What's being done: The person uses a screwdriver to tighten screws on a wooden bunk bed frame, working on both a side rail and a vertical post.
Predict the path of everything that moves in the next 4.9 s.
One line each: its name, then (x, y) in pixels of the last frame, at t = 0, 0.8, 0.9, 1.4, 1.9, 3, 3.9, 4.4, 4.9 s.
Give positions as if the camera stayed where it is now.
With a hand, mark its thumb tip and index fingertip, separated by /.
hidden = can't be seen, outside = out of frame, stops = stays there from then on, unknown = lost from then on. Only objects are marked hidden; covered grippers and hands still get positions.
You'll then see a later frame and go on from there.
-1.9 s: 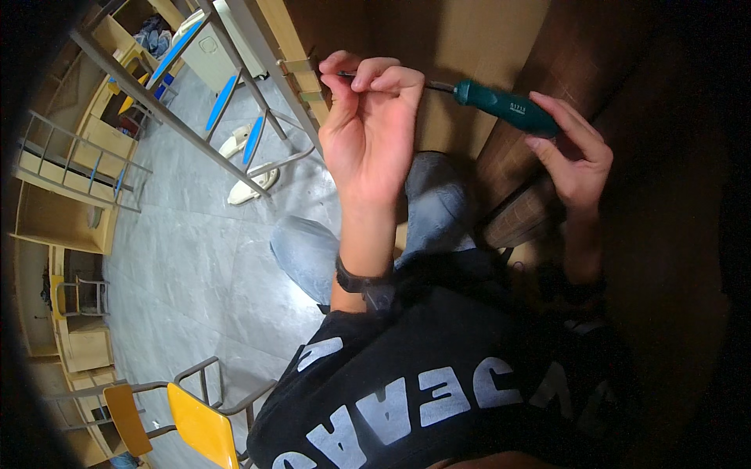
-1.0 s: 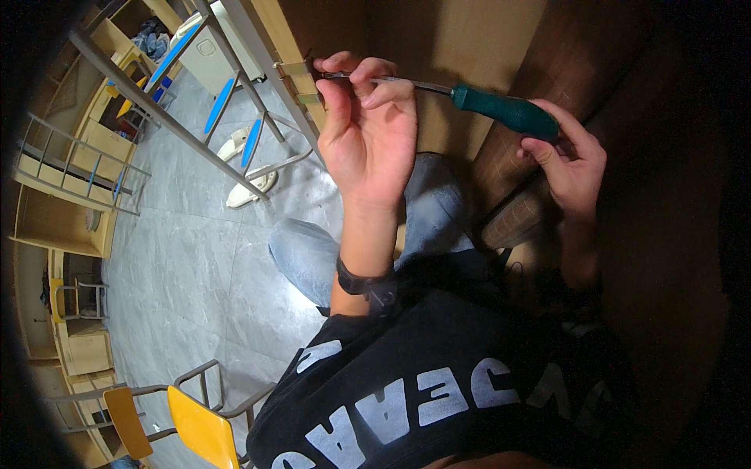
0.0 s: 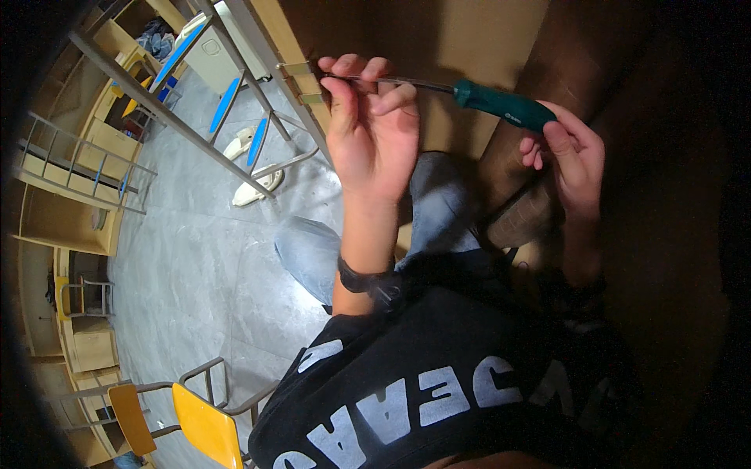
green-handled screwdriver: (462, 93) (470, 87) (472, 90) (469, 90) (473, 88) (474, 82) (470, 78) (493, 102) (554, 254)
small metal screw: hidden (334, 74) (334, 74) (334, 74) (334, 74) (334, 74) (334, 74) (378, 85) (377, 159)
left hand: (316, 81)/(314, 63) (418, 66)/(439, 65) (418, 66)/(437, 63) (417, 73)/(419, 42) (414, 71)/(429, 60) (401, 67)/(403, 46) (372, 69)/(371, 52) (354, 81)/(384, 70) (369, 158)/(392, 142)
right hand: (550, 120)/(527, 104) (547, 126)/(555, 101) (551, 131)/(557, 107) (589, 134)/(543, 106) (548, 131)/(567, 88) (564, 113)/(561, 77) (551, 105)/(543, 72) (565, 133)/(563, 100) (537, 257)/(536, 233)

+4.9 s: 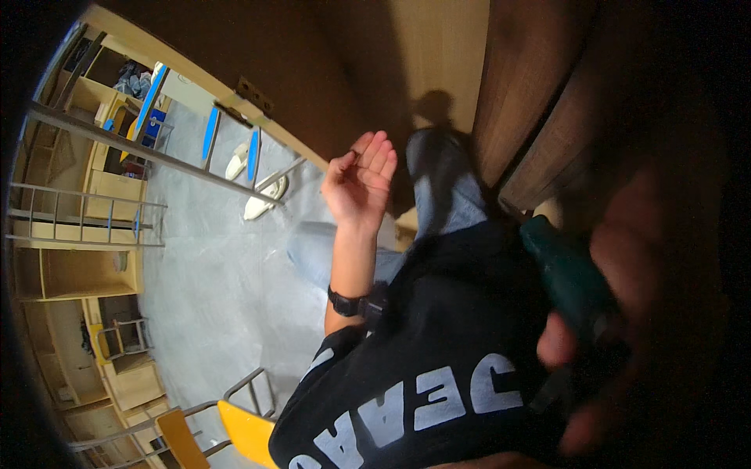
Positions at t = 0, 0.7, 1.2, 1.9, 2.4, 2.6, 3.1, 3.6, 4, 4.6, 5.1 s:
green-handled screwdriver: (540, 237) (452, 195) (432, 84) (402, 85) (400, 89) (398, 82) (397, 75) (400, 86) (396, 78) (381, 71) (391, 74)
left hand: (347, 157)/(367, 136) (381, 182)/(397, 171) (367, 158)/(375, 167) (284, 109)/(306, 80) (283, 108)/(308, 85) (280, 108)/(308, 84) (290, 94)/(339, 72) (439, 73)/(441, 81) (429, 69)/(437, 63) (358, 47)/(411, 77) (407, 71)/(417, 88)
right hand: (525, 240)/(511, 219) (493, 196)/(485, 147) (517, 81)/(498, 72) (490, 76)/(473, 71) (488, 73)/(473, 80) (487, 61)/(467, 63) (487, 92)/(483, 69) (492, 110)/(490, 96) (512, 56)/(486, 103) (492, 95)/(491, 49) (508, 98)/(501, 52)

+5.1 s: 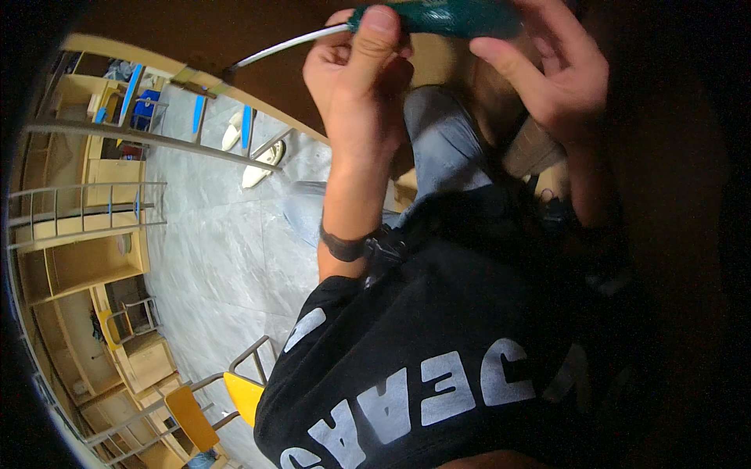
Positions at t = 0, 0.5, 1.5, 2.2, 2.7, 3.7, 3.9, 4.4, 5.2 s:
green-handled screwdriver: (356, 22) (367, 28) (378, 22) (388, 20) (381, 21) (384, 17) (379, 13) (373, 14) (385, 32)
brass latch bracket: (203, 80) (203, 80) (203, 80) (203, 80) (203, 80) (203, 80) (203, 80) (203, 80) (212, 94)
left hand: (371, 15)/(389, 35) (379, 42)/(393, 43) (400, 19)/(413, 29) (382, 22)/(408, 33) (381, 13)/(406, 20) (390, 16)/(413, 18) (388, 12)/(401, 6) (246, 78)/(278, 42) (234, 98)/(254, 110)
right hand: (497, 41)/outside (487, 24)/(465, 37) (496, 31)/outside (491, 9)/outside (490, 7)/outside (490, 13)/outside outside (478, 23)/outside (458, 39)/(445, 6)

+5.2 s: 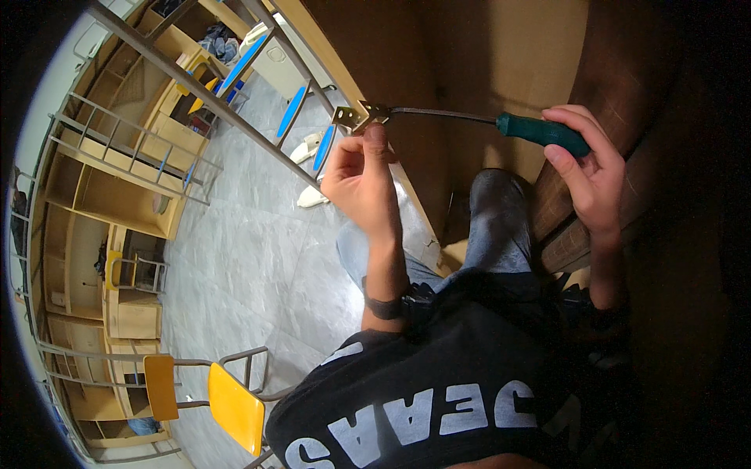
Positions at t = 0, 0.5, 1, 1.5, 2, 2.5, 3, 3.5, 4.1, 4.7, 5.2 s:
green-handled screwdriver: (502, 123) (503, 123) (489, 120) (487, 131) (485, 127) (481, 127) (475, 134) (481, 122) (481, 124) (476, 126) (485, 126)
brass latch bracket: (363, 116) (367, 102) (344, 103) (344, 99) (353, 91) (349, 91) (348, 93) (351, 90) (349, 90) (340, 97) (351, 90)
left hand: (369, 127)/(379, 144) (347, 100)/(337, 101) (336, 110)/(298, 90) (327, 109)/(315, 92) (352, 108)/(321, 88) (350, 108)/(317, 86) (349, 105)/(317, 83) (350, 102)/(320, 86) (346, 103)/(319, 86) (342, 110)/(311, 92) (348, 106)/(326, 83)
right hand: (552, 146)/(550, 116) (552, 144)/(550, 114) (561, 149)/(552, 105) (569, 160)/(553, 116) (570, 162)/(560, 120) (571, 160)/(560, 118) (569, 157)/(556, 118) (578, 143)/(561, 105) (552, 155)/(552, 107) (552, 149)/(542, 106) (558, 169)/(559, 110)

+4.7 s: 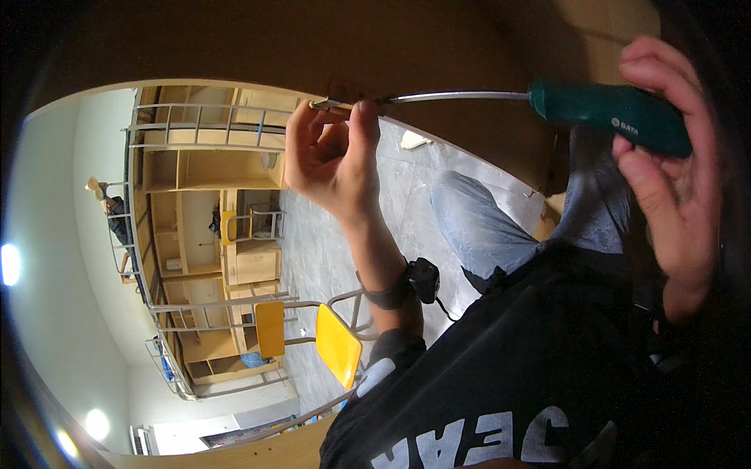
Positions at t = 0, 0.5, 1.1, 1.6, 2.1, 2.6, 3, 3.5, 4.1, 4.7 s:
green-handled screwdriver: (537, 97) (542, 105) (526, 104) (541, 89) (535, 97) (543, 95) (543, 97) (540, 88) (528, 96) (535, 80)
brass latch bracket: (344, 97) (353, 86) (344, 98) (357, 90) (352, 90) (356, 85) (355, 90) (357, 83) (354, 88) (358, 80)
left hand: (362, 101)/(323, 91) (369, 94)/(335, 76) (357, 103)/(325, 93) (369, 92)/(338, 78) (364, 95)/(335, 80) (372, 90)/(337, 74) (372, 92)/(335, 78) (379, 87)/(335, 74) (369, 93)/(338, 80) (379, 83)/(338, 71)
right hand: (647, 147)/(634, 66) (651, 185)/(656, 87) (632, 183)/(629, 93) (653, 137)/(640, 79) (653, 148)/(640, 78) (668, 135)/(643, 81) (660, 140)/(646, 86) (654, 171)/(651, 83) (651, 181)/(662, 90) (666, 170)/(660, 58)

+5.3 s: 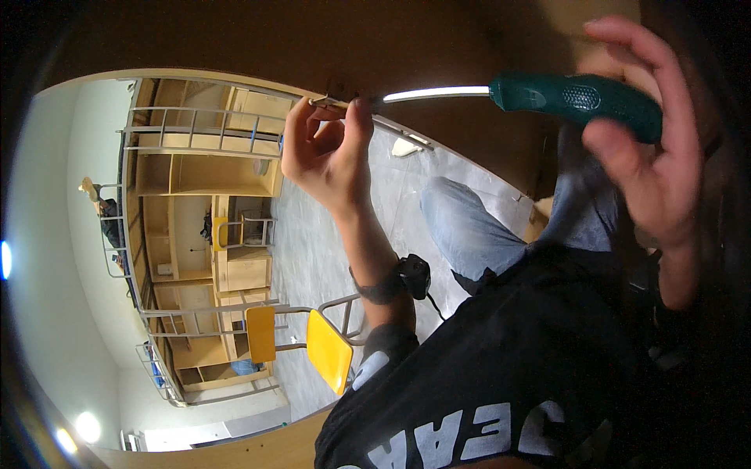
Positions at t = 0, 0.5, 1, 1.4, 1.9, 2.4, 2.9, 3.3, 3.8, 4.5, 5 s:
green-handled screwdriver: (499, 91) (488, 105) (504, 84) (507, 89) (507, 107) (509, 99) (584, 114) (569, 197) (546, 197) (491, 189) (492, 189)
small metal screw: hidden hidden hidden hidden hidden hidden hidden hidden (415, 173) (391, 166) (379, 162)
left hand: (358, 99)/(325, 88) (342, 111)/(315, 100) (356, 105)/(322, 85) (358, 102)/(330, 82) (349, 91)/(344, 82) (351, 93)/(350, 89) (342, 132)/(358, 125) (464, 176)/(466, 171) (409, 169)/(400, 147) (380, 171)/(369, 156) (359, 163)/(352, 150)
right hand: (602, 120)/(590, 29) (572, 159)/(543, 87) (572, 102)/(521, 53) (563, 119)/(521, 65) (552, 124)/(516, 76) (577, 137)/(522, 99) (615, 164)/(579, 101) (592, 222)/(573, 186) (568, 219)/(549, 180) (520, 207)/(489, 171) (520, 206)/(494, 164)

